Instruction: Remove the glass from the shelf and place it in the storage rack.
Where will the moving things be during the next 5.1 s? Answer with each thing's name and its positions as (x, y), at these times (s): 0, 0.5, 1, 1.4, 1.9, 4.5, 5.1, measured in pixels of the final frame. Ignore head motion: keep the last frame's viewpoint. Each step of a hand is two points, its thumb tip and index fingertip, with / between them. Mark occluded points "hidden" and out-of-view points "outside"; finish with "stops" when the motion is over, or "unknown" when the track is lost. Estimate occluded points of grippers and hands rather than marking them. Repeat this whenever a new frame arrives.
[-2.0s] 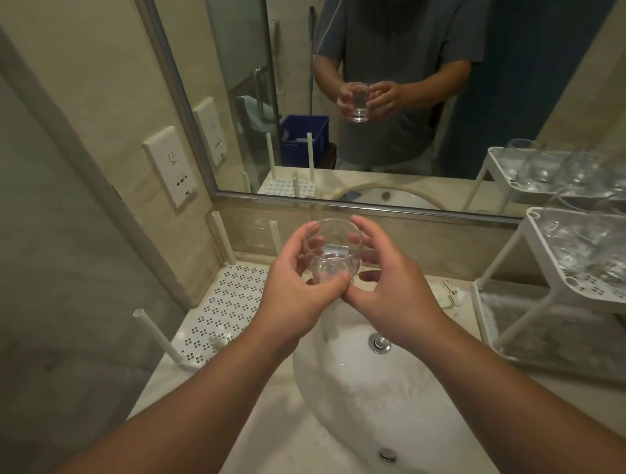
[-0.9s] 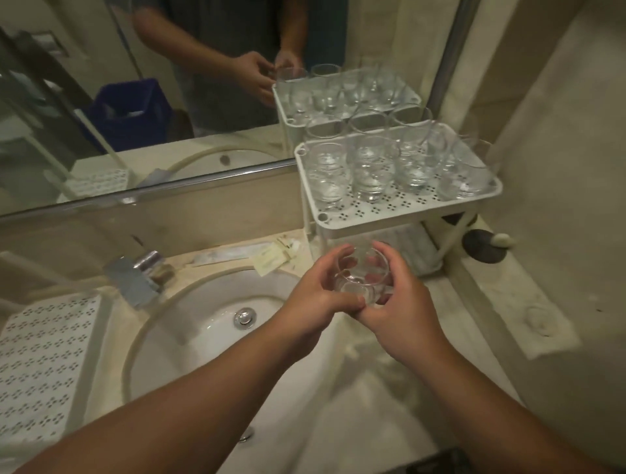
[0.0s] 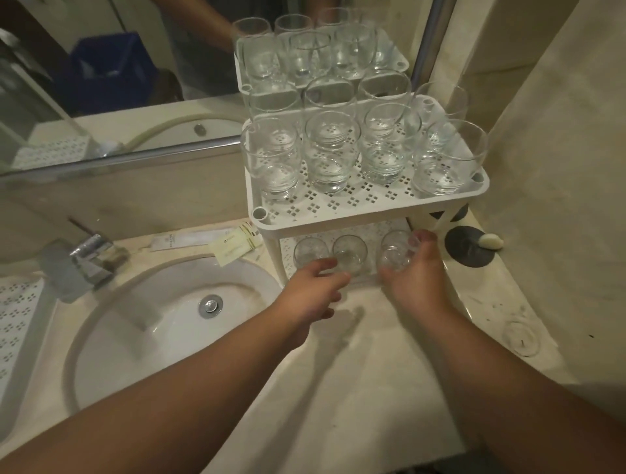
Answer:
clear drinking glass: (397, 251) (389, 242) (386, 249) stops
left hand: (348, 271)/(338, 259) (319, 266)/(321, 265) (308, 284)/(312, 281) (307, 307)/(311, 299) (267, 310)/(266, 286) unknown
right hand: (373, 262)/(412, 233) (371, 255)/(402, 226) (365, 259)/(396, 233) (365, 266)/(403, 234) (327, 308)/(339, 285) (313, 306)/(325, 284) (312, 306)/(325, 283)

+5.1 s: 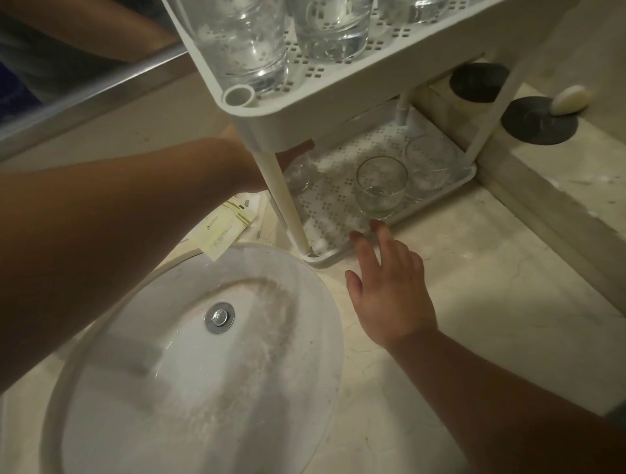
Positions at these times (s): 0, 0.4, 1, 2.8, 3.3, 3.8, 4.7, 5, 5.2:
clear drinking glass: (380, 186) (380, 186) (380, 186) hidden hidden (331, 155) stops
right hand: (352, 270)/(360, 234) (351, 272)/(360, 235) (349, 270)/(362, 235) (346, 269)/(362, 232) (345, 269)/(361, 232) (345, 271)/(359, 233) (423, 249)/(428, 206) stops

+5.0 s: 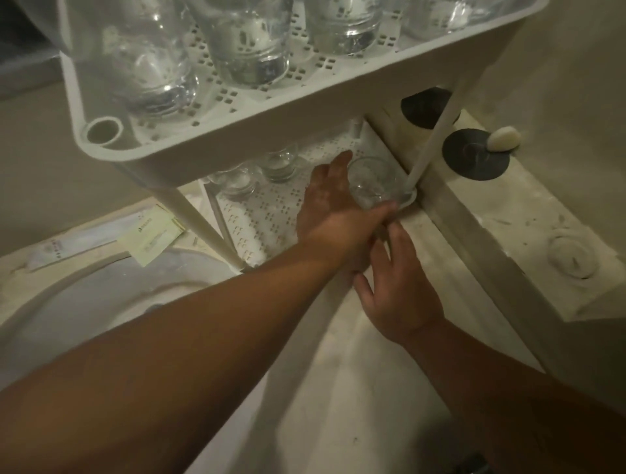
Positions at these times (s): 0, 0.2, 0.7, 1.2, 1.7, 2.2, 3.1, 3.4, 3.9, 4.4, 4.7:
clear drinking glass: (372, 183) (374, 180) (359, 154) (346, 135) (336, 138) (326, 141) (317, 154) stops
clear drinking glass: (445, 15) (445, 15) (445, 15) (445, 15) (445, 15) (445, 15) (445, 15) (445, 15) (445, 15) (445, 15) outside
left hand: (399, 200)/(349, 147) (394, 196)/(357, 145) (374, 173)/(346, 114) (356, 145)/(339, 104) unknown
right hand: (356, 271)/(371, 233) (354, 271)/(368, 230) (353, 268)/(366, 228) (354, 269)/(367, 226) (354, 269)/(367, 227) (354, 269)/(367, 227) (341, 340)/(363, 268) (353, 371)/(383, 226) unknown

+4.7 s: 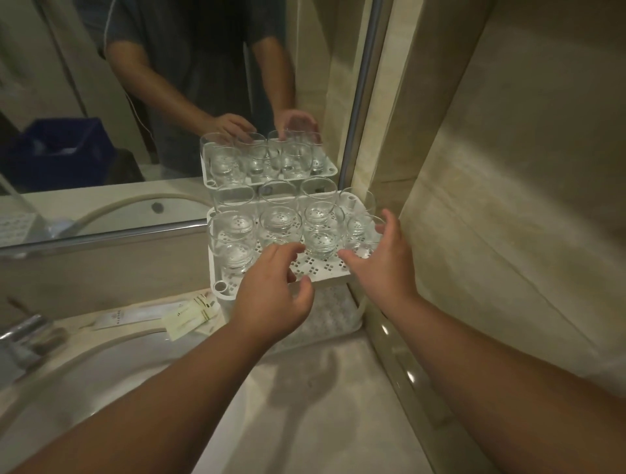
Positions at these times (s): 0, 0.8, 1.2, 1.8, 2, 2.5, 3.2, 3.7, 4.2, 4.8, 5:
clear drinking glass: (363, 237) (347, 299) (300, 349) (269, 321) (262, 323) (257, 329) (252, 316) (253, 314) (245, 320) stops
left hand: (305, 278)/(304, 248) (301, 344)/(305, 297) (262, 405)/(278, 352) (228, 408)/(229, 364) (215, 414)/(214, 371) (225, 407)/(222, 372) (226, 407)/(218, 374) (231, 404)/(223, 370) (288, 339)/(285, 310) (321, 284)/(323, 260) (324, 273)/(323, 250)
right hand: (338, 250)/(384, 209) (310, 324)/(360, 271) (271, 372)/(308, 322) (253, 342)/(272, 298) (252, 343)/(264, 298) (247, 347)/(261, 307) (244, 330)/(261, 293) (247, 328)/(265, 290) (304, 308)/(310, 293) (351, 219)/(362, 187) (345, 235)/(351, 184)

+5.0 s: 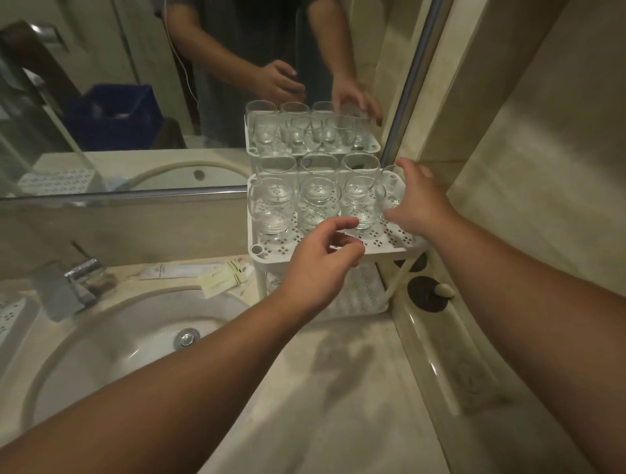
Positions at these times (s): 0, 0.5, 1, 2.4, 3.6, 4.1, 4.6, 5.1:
clear drinking glass: (396, 189) (396, 191) (428, 186) (317, 292) hidden hidden hidden hidden
clear drinking glass: (361, 201) (361, 201) (361, 201) (361, 201) (361, 201) (364, 202) (370, 203) (404, 259)
left hand: (362, 245)/(362, 222) (351, 236)/(351, 217) (352, 254)/(354, 208) (310, 329)/(299, 297) (313, 297)/(328, 277) (328, 255)/(339, 226) (330, 254)/(340, 228) (353, 283)/(357, 265)
right hand: (384, 213)/(396, 160) (380, 202)/(401, 148) (398, 191)/(459, 140) (306, 301)/(323, 275) (341, 245)/(349, 235) (342, 212)/(384, 174) (346, 203)/(386, 176) (370, 265)/(424, 239)

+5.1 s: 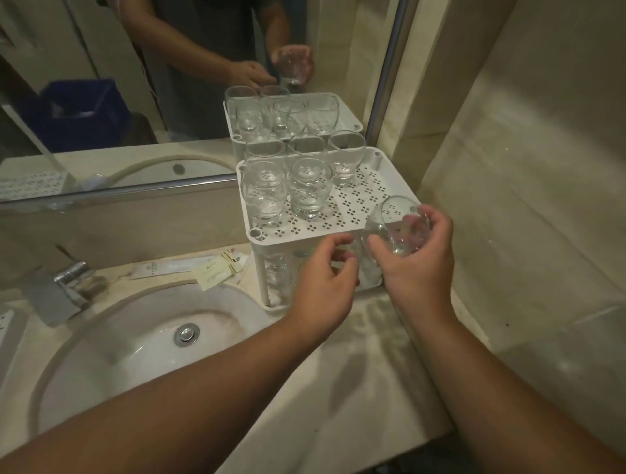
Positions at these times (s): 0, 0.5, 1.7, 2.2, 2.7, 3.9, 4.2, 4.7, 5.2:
clear drinking glass: hidden (312, 275) (312, 275) (312, 275) (311, 276) (306, 259) stops
clear drinking glass: (398, 228) (364, 281) (347, 267) hidden hidden hidden (342, 263) (339, 259) (335, 253)
left hand: (352, 255)/(355, 237) (325, 301)/(324, 280) (297, 352)/(300, 340) (308, 353)/(301, 333) (320, 350)/(306, 326) stops
right hand: (368, 236)/(416, 207) (344, 290)/(377, 265) (334, 275)/(354, 250) (308, 282)/(325, 245) (306, 285)/(313, 252) (301, 269)/(309, 238) (327, 269)/(337, 239) (325, 268)/(335, 243) (318, 264)/(344, 241)

